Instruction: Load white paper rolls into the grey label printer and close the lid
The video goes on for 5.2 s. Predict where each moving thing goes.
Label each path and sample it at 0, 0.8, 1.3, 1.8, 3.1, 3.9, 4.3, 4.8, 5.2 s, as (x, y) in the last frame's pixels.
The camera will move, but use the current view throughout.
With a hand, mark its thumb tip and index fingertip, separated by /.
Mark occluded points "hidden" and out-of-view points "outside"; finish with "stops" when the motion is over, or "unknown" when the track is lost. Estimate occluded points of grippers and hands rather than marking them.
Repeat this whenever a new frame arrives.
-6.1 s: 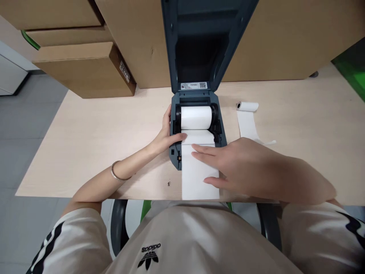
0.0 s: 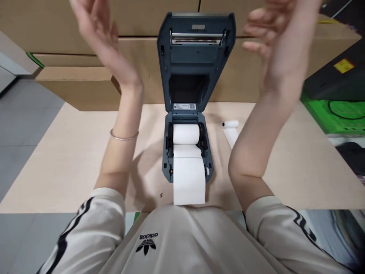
large white label roll: (186, 134) (184, 133) (238, 101) (213, 126) hidden (215, 126) stops
small white paper roll: (230, 124) (230, 124) hidden hidden (210, 128) (182, 135) stops
left hand: (77, 34)/outside (174, 143)/(164, 120) (172, 146)/(166, 121) (173, 144)/(167, 122) (173, 142)/(173, 122) (169, 141)/(172, 122) (169, 142)/(169, 121) (174, 141)/(168, 122) (167, 134)/(168, 122)
right hand: outside (186, 142)/(184, 130) (222, 127)/(233, 94) (211, 136)/(207, 122) (208, 136)/(201, 128) (188, 153)/(187, 152) (194, 167)/(182, 165) (190, 173)/(182, 169) (205, 186)/(205, 177)

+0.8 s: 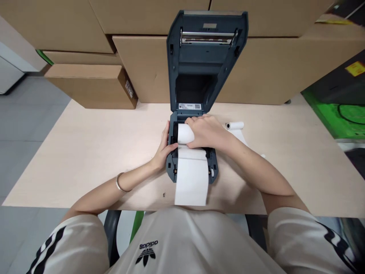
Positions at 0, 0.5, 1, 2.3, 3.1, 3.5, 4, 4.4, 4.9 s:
large white label roll: (188, 133) (247, 102) (218, 128) hidden (221, 127) stops
small white paper roll: (235, 126) hidden hidden (215, 129) (186, 135) (187, 136) stops
left hand: (177, 143)/(168, 120) (176, 146)/(170, 121) (176, 144)/(171, 121) (176, 142)/(177, 122) (172, 141)/(176, 121) (173, 142)/(173, 121) (178, 141)/(172, 121) (171, 134)/(172, 122) (159, 130)/(167, 120)
right hand: (190, 142)/(188, 130) (229, 128)/(241, 95) (215, 137)/(211, 123) (214, 136)/(206, 128) (193, 153)/(192, 153) (198, 168)/(186, 166) (193, 174)/(185, 169) (210, 187)/(210, 178) (239, 86)/(219, 73)

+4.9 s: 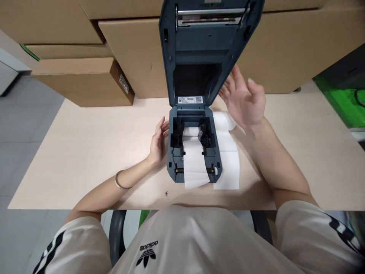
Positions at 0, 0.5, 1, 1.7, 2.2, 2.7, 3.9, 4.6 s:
grey label printer with hinged lid: (195, 94) (201, 139) (196, 141) (194, 140) (203, 121) (202, 124) (195, 95) (195, 95)
left hand: (159, 127)/(166, 116) (157, 126)/(167, 118) (164, 127)/(171, 122) (163, 127)/(171, 123) unknown
right hand: (246, 74)/(223, 59) (223, 145)/(205, 104) (215, 153)/(202, 128) (204, 158)/(226, 174) (251, 122)/(254, 124) (235, 119)/(248, 132) (191, 134)/(185, 131) (197, 130)/(188, 133)

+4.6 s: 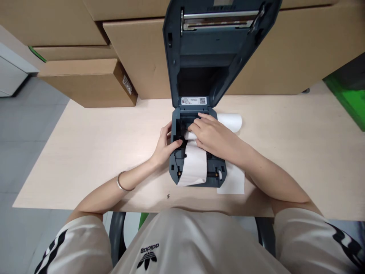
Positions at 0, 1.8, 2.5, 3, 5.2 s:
large white label roll: (230, 122) hidden (199, 126) (195, 130) hidden
small white paper roll: (192, 135) hidden hidden (241, 128) (241, 128)
left hand: (180, 140)/(175, 121) (174, 139)/(178, 119) (176, 139)/(178, 119) (176, 139)/(178, 120) (158, 124)/(173, 120)

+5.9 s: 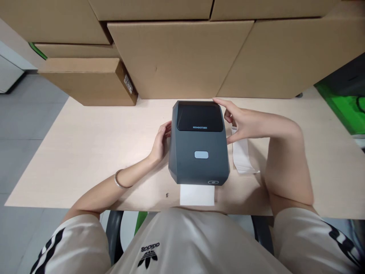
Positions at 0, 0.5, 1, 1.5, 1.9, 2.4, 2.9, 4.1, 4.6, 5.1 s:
grey label printer with hinged lid: (200, 142) (200, 142) (204, 118) (198, 97) stops
large white label roll: hidden hidden (195, 130) (195, 130) (195, 130) (195, 130) (195, 131) (230, 112) (226, 116) (226, 116)
small white paper roll: (235, 128) (235, 128) (235, 128) (235, 128) (235, 128) (235, 128) (235, 128) hidden (239, 125) (268, 125)
right hand: (220, 143)/(210, 99) (216, 141)/(204, 98) (221, 106)/(221, 79) (217, 93)/(219, 96) (218, 94)/(227, 112) (199, 120)/(203, 120) (198, 139)/(193, 124) (227, 123)/(229, 108) (237, 130)/(241, 123) (246, 126)/(247, 125)

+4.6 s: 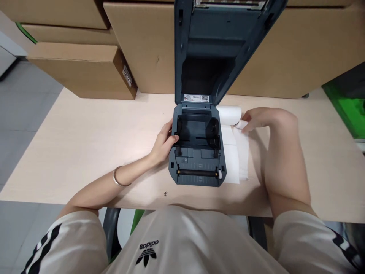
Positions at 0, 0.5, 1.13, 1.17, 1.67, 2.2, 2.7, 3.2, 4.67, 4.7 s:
grey label printer with hinged lid: (201, 93) (201, 93) (201, 93) (201, 93) (201, 93) (201, 93) (201, 93) (201, 93) (208, 130) (208, 126)
small white paper roll: (242, 124) (276, 127) (194, 123) (195, 123) (198, 130) (194, 132) (195, 132) (195, 132) hidden hidden
left hand: (177, 136)/(180, 120) (178, 136)/(180, 119) (177, 137)/(180, 119) (177, 137)/(180, 119) (177, 137)/(180, 119) (178, 137)/(180, 119) (178, 134)/(176, 116) (169, 124)/(180, 116) (172, 126)/(182, 119) (172, 126)/(182, 119)
right hand: (239, 130)/(244, 122) (253, 126)/(252, 125) (204, 123)/(196, 113) (204, 125)/(196, 117) (213, 155)/(196, 157) (207, 175)/(192, 174) (196, 187)/(193, 178) (273, 65)/(264, 48) (235, 133)/(230, 87) (235, 128)/(230, 85)

